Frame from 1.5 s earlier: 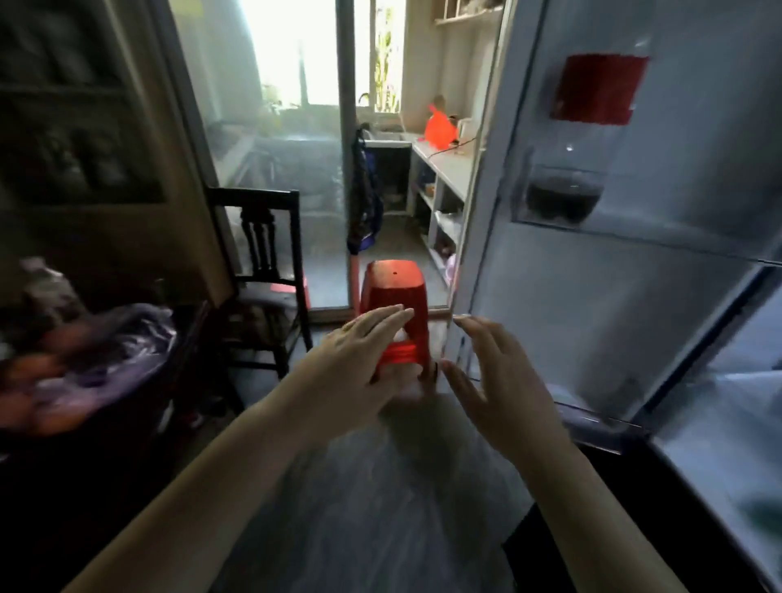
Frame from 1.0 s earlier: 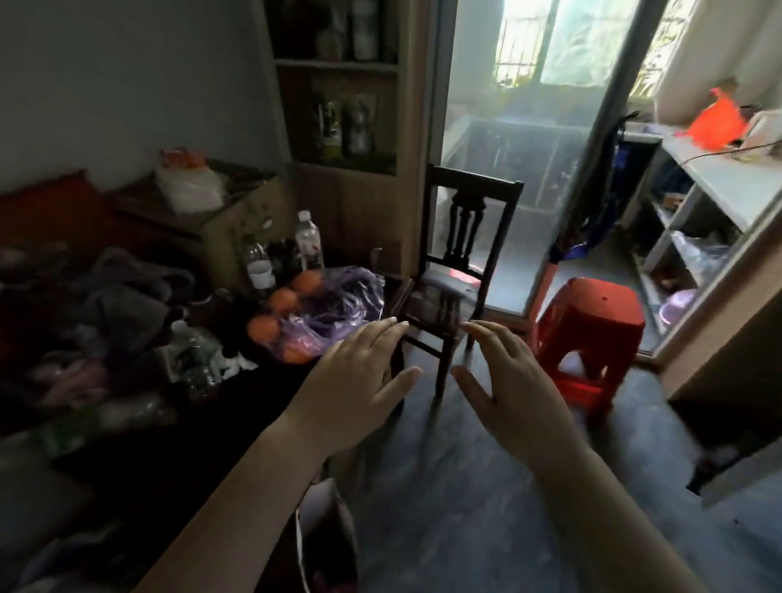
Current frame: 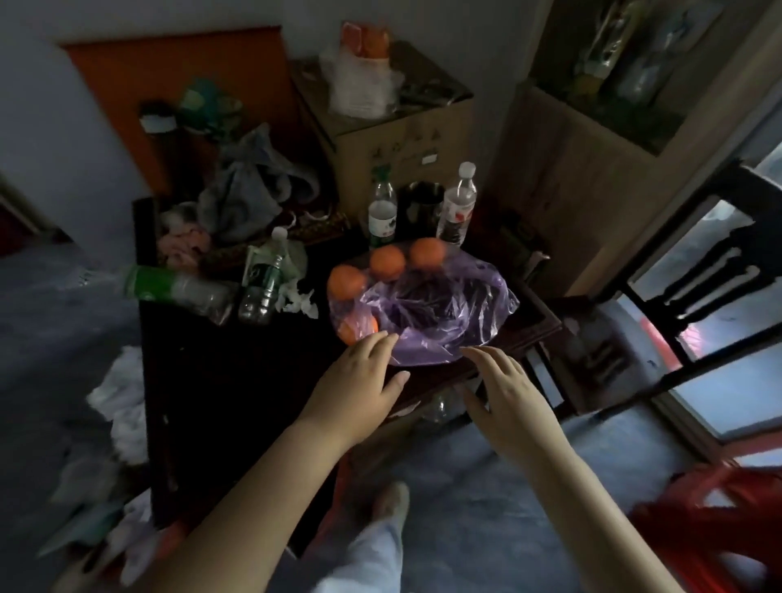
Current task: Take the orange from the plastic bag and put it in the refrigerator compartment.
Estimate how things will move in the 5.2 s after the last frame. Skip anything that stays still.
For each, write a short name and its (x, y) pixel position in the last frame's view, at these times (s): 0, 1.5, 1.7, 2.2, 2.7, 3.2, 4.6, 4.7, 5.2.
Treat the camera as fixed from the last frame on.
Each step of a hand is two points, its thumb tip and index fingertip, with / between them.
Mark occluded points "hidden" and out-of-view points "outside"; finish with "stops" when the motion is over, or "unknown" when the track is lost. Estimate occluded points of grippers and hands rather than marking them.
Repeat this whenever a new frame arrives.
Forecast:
orange: (347, 282) (347, 282) (347, 282) (347, 282) (347, 282) (347, 282) (351, 283) (352, 285) (368, 286)
purple plastic bag: (428, 306) (426, 299) (418, 297) (404, 300) (411, 296) (408, 305) (402, 288) stops
left hand: (408, 368)/(397, 325) (363, 336)/(358, 305) (348, 336)/(342, 309) (324, 326)/(303, 306) (407, 312)/(381, 297) (398, 325)/(363, 309) (368, 320)/(344, 301) (376, 318)/(354, 299) (382, 331)/(355, 301)
right hand: (459, 386)/(463, 347) (384, 295)/(374, 293) (364, 281)/(361, 281) (321, 283)/(318, 283) (402, 279)/(391, 281) (394, 293)/(372, 280) (360, 294)/(335, 268) (365, 296)/(337, 269) (382, 295)/(356, 267)

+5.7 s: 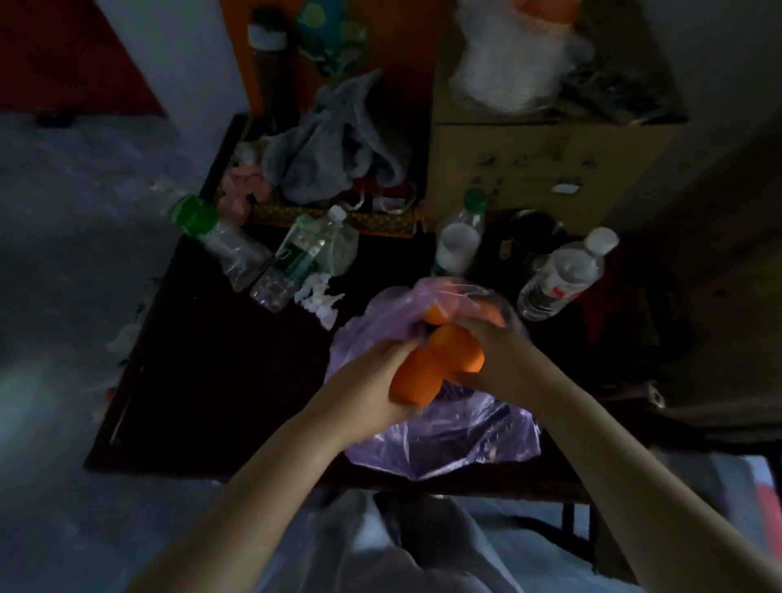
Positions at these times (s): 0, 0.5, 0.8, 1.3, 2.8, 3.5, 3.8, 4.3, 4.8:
orange: (415, 379) (465, 423) outside hidden hidden hidden hidden hidden hidden
orange: (457, 350) (541, 484) outside hidden hidden hidden hidden hidden hidden
left hand: (425, 406)/(429, 343) (452, 451)/(511, 391) outside unknown
right hand: (449, 379)/(451, 316) (505, 493)/(574, 435) outside unknown

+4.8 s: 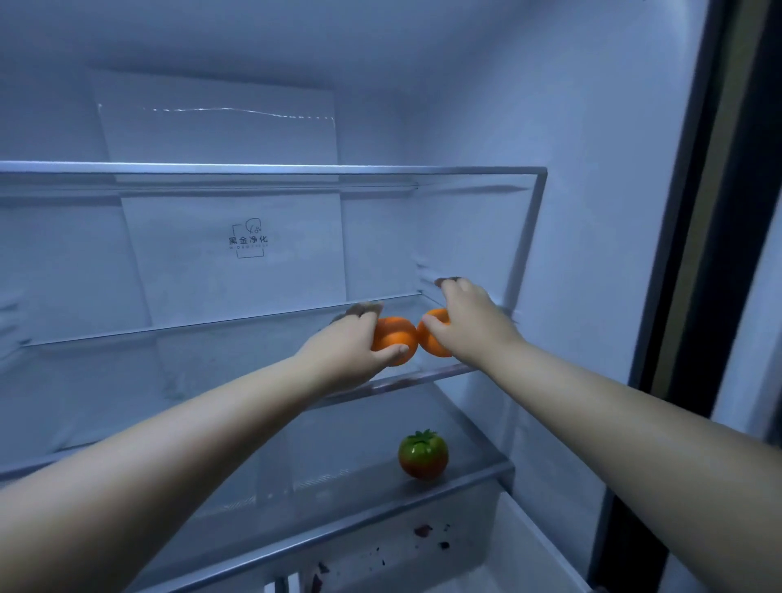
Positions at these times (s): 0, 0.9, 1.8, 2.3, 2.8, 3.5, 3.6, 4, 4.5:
orange: (437, 333) (453, 353) stops

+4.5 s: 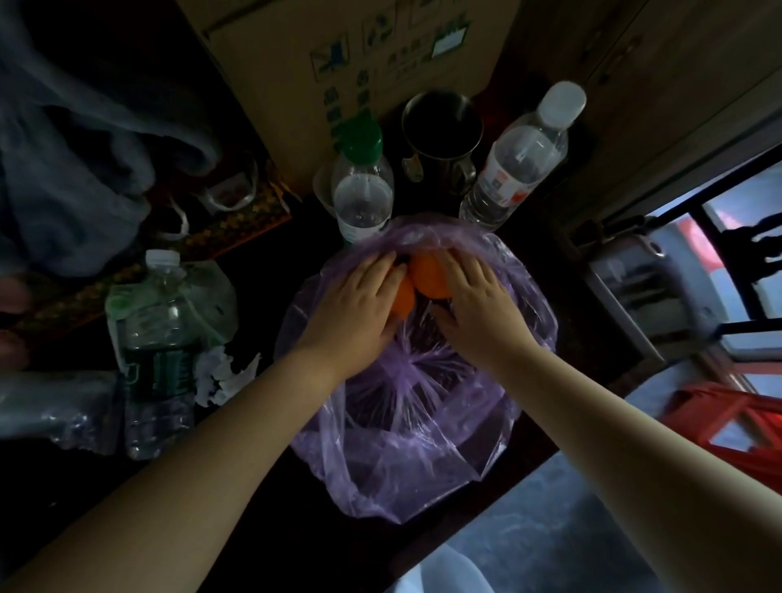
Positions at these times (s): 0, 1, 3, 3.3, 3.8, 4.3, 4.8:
orange: (393, 293) (419, 364) hidden hidden hidden hidden hidden
orange: (431, 274) (483, 339) hidden hidden hidden hidden hidden
left hand: (393, 322)/(396, 270) (431, 401)/(437, 314) unknown
right hand: (433, 307)/(439, 246) (472, 380)/(497, 293) unknown

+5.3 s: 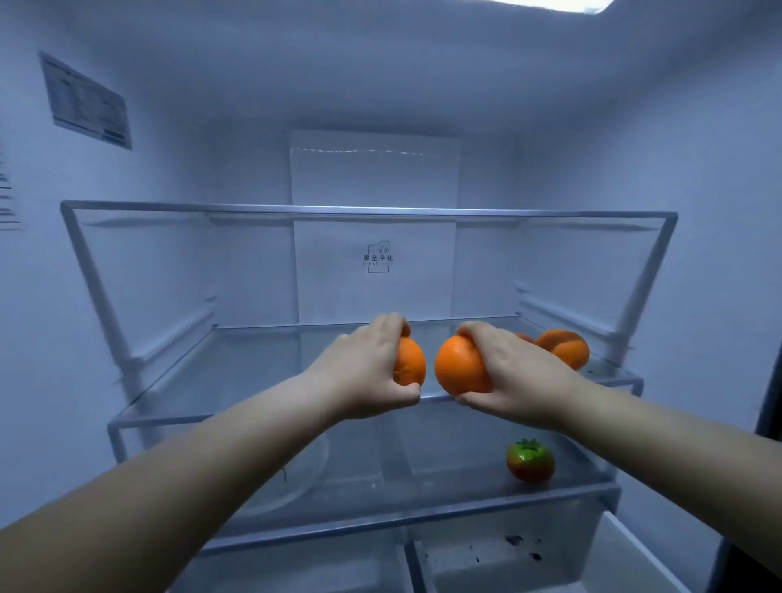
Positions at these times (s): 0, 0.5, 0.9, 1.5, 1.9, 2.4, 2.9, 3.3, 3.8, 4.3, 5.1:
orange: (462, 366) (453, 351) (449, 350) (450, 350) (454, 350) stops
clear fridge drawer with green produce: (299, 569) (299, 569) (299, 569) (299, 569) (299, 569) (299, 569) (299, 569) outside outside outside outside
clear fridge drawer with lemons: (538, 556) (538, 556) (538, 556) (538, 556) (538, 556) (538, 556) (538, 556) outside outside outside (537, 565)
left hand: (420, 379)/(408, 332) (418, 353)/(402, 318) (422, 344)/(402, 320) (425, 359)/(401, 314) (436, 366)/(413, 314) (466, 495)/(426, 421) outside outside outside outside (398, 576)/(380, 525)
right hand: (452, 390)/(454, 321) (446, 365)/(446, 313) (445, 361)/(443, 310) (453, 362)/(448, 314) (461, 363)/(456, 313) (481, 510)/(471, 439) outside outside outside outside (440, 589)/(443, 526)

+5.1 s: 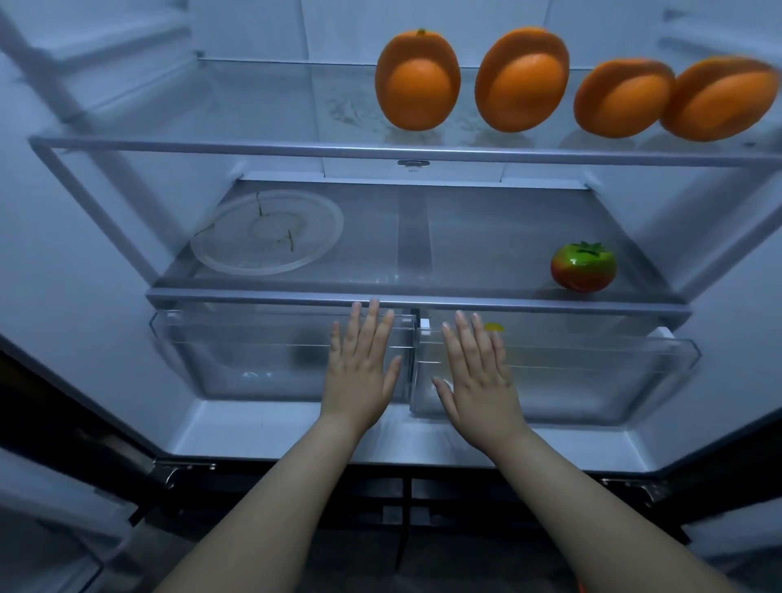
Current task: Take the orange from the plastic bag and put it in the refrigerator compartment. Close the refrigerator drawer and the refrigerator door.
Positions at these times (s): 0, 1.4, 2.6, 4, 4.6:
clear fridge drawer with green produce: (283, 352) (308, 338) stops
dark fridge door with cola bottle rack: (49, 526) (49, 526) (49, 526) outside (138, 321)
left hand: (395, 355)/(384, 309) (350, 441)/(320, 395) outside outside outside
right hand: (437, 373)/(451, 322) (411, 426)/(405, 372) outside outside outside

